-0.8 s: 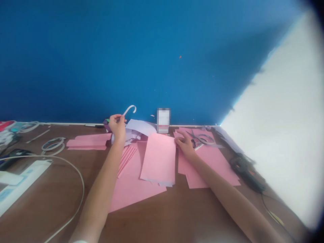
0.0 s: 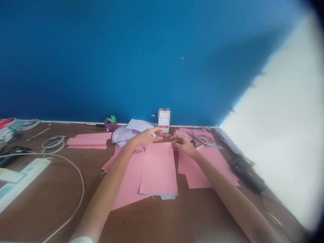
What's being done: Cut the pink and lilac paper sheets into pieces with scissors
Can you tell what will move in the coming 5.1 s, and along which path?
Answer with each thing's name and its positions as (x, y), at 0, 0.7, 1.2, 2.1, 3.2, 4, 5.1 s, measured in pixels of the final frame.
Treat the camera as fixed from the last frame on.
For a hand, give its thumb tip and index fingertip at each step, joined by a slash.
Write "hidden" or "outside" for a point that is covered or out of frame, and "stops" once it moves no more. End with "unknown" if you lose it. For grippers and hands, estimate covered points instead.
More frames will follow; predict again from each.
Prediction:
thin pale lilac paper strip: (167, 137) (166, 145) (162, 145) (160, 146) (170, 133) (169, 136) (166, 137)
stack of pink and lilac paper sheets: (159, 169) (172, 183) (164, 181) (156, 177) (158, 159) (168, 163) (168, 165)
left hand: (160, 136)/(163, 131) (152, 161)/(153, 158) (151, 154)/(155, 154) (151, 150)/(156, 147) (158, 134)/(158, 133) (165, 137)/(166, 137) (160, 135)/(162, 138)
right hand: (173, 143)/(171, 139) (177, 142)/(174, 141) (167, 144)/(165, 144) (170, 144)/(167, 145) (177, 130)/(175, 131) (176, 134)/(175, 138) unknown

